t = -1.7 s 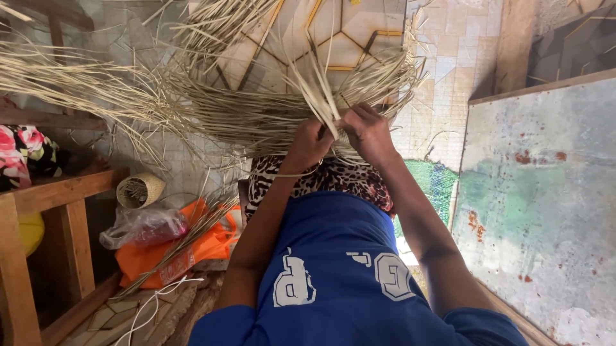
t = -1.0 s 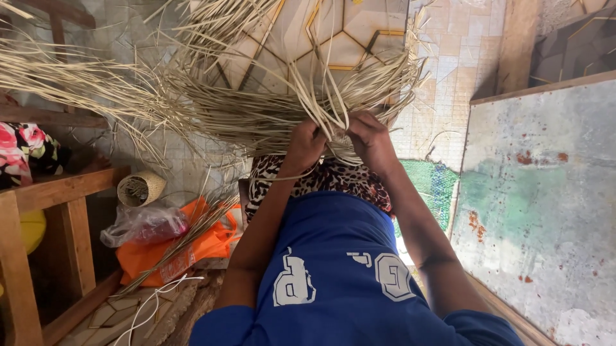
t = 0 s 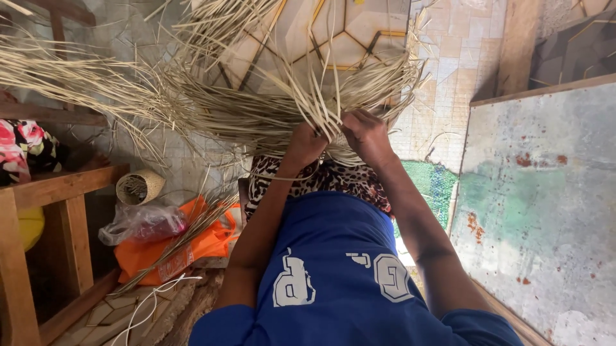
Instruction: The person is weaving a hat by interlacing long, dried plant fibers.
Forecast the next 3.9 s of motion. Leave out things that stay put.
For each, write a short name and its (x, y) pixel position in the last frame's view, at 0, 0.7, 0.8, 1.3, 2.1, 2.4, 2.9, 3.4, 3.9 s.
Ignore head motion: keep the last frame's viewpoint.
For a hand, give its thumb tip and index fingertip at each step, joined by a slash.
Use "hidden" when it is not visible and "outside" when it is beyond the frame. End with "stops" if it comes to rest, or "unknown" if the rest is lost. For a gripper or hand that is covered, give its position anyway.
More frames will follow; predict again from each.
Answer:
partly woven straw hat with long loose fibers: (337, 142) (333, 139) (333, 139) (330, 138) (336, 137) (337, 136) (344, 134) (351, 135) (348, 129)
left hand: (330, 126)/(335, 127) (323, 121)/(323, 134) (322, 123)/(320, 139) (325, 121)/(328, 136) (331, 118)/(329, 135) (335, 127)/(336, 126) (341, 127)/(332, 130) (349, 115)/(348, 114) (339, 107)/(345, 108)
right hand: (342, 119)/(337, 118) (335, 117)/(333, 114) (331, 120)/(331, 113) (342, 132)/(334, 134) (318, 172)/(338, 118) (337, 133)/(338, 127) (446, 129)/(414, 136) (355, 117)/(358, 122) (351, 113)/(354, 117)

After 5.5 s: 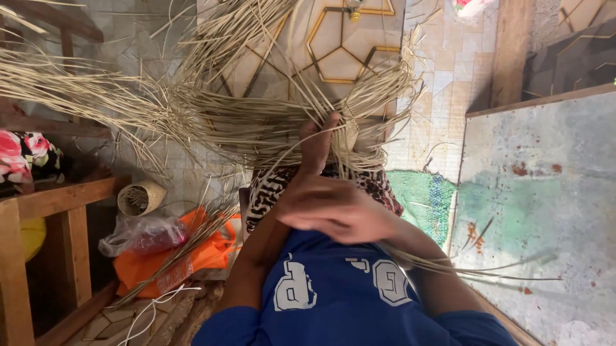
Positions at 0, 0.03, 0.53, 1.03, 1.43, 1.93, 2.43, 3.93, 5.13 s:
partly woven straw hat with long loose fibers: (345, 133) (344, 132) (343, 132) (345, 135) (343, 144) (340, 147) (337, 147) (338, 149) (332, 153)
left hand: (332, 120)/(334, 128) (332, 119)/(333, 129) (336, 162)/(336, 166) (331, 134)/(329, 146) (326, 141)/(331, 149) (325, 140)/(330, 138) (323, 140)/(328, 135) (327, 136)/(332, 139) (321, 139)/(328, 135)
right hand: (301, 224)/(287, 217) (326, 230)/(314, 226) outside outside (363, 135)/(358, 123) (332, 135)/(331, 133) (323, 136)/(326, 132) (332, 134)/(332, 130) (338, 147)/(334, 139)

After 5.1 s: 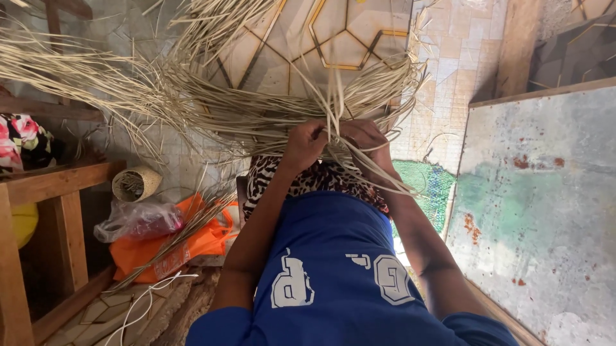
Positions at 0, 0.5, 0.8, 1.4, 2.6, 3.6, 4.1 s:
partly woven straw hat with long loose fibers: (336, 146) (337, 146) (334, 146) (339, 149) (335, 145) (329, 117) (319, 112)
left hand: (325, 131)/(333, 127) (330, 129)/(335, 125) (322, 130)/(332, 127) (326, 136)/(333, 129) (324, 130)/(329, 122) (289, 60)/(288, 48) (145, 29)/(166, 32)
right hand: (343, 141)/(339, 132) (335, 127)/(338, 122) (338, 135)/(339, 132) (335, 127)/(341, 125) (341, 131)/(342, 124) (335, 142)/(337, 140) (345, 139)/(349, 141)

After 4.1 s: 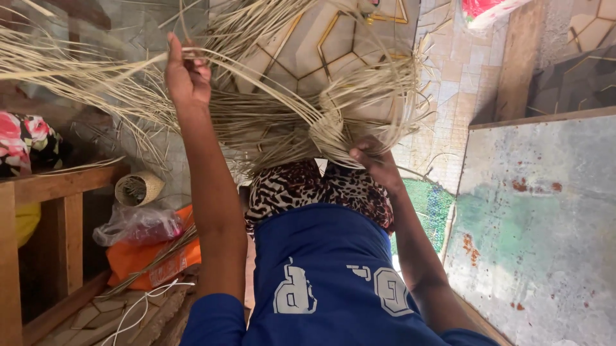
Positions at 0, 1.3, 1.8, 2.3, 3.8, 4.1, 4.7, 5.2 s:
partly woven straw hat with long loose fibers: (328, 127) (337, 139) (337, 138) (337, 132) (338, 147) stops
left hand: (169, 42)/(188, 45) (329, 126)/(327, 124) (334, 121)/(329, 117) (325, 111)/(324, 127) (325, 138)/(330, 141) (327, 139)/(330, 138) (328, 138)/(331, 142) (326, 141)/(330, 145)
right hand: (352, 154)/(355, 156) (344, 126)/(337, 121) (334, 124)/(337, 118) (272, 226)/(252, 210) (351, 147)/(348, 141) (348, 138)/(344, 137) (340, 140)/(337, 136) (371, 101)/(331, 92)

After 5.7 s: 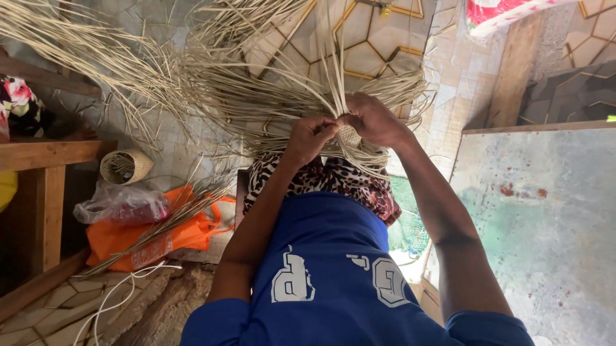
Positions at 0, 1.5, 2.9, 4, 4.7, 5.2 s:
left hand: (332, 126)/(339, 127) (338, 125)/(340, 130) (338, 124)/(337, 130) (334, 125)/(337, 128) (334, 120)/(329, 141) (339, 121)/(340, 130)
right hand: (335, 124)/(341, 119) (343, 122)/(349, 118) (341, 121)/(343, 115) (345, 127)/(345, 126) (333, 158)/(344, 122) (439, 147)/(418, 140)

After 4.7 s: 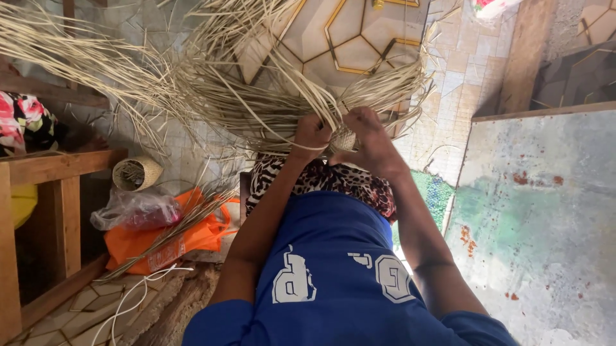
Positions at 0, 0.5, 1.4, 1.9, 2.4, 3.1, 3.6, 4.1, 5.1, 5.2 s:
partly woven straw hat with long loose fibers: (343, 138) (344, 133) (356, 133) (361, 132) (351, 137) (343, 133) (347, 135) (344, 139) (337, 136) (336, 137)
left hand: (331, 119)/(327, 140) (336, 120)/(338, 129) (355, 112)/(356, 102) (355, 108)/(353, 114) (346, 116)/(341, 125) (325, 122)/(325, 135) (330, 126)/(333, 134) (332, 124)/(336, 130) (331, 121)/(336, 120) (330, 120)/(335, 118)
right hand: (330, 158)/(340, 122) (433, 145)/(412, 138) (360, 111)/(365, 112) (383, 110)/(373, 116) (280, 165)/(280, 163) (356, 120)/(347, 109) (349, 118)/(343, 115) (334, 125)/(332, 119) (335, 129)/(335, 125) (335, 134)/(337, 127)

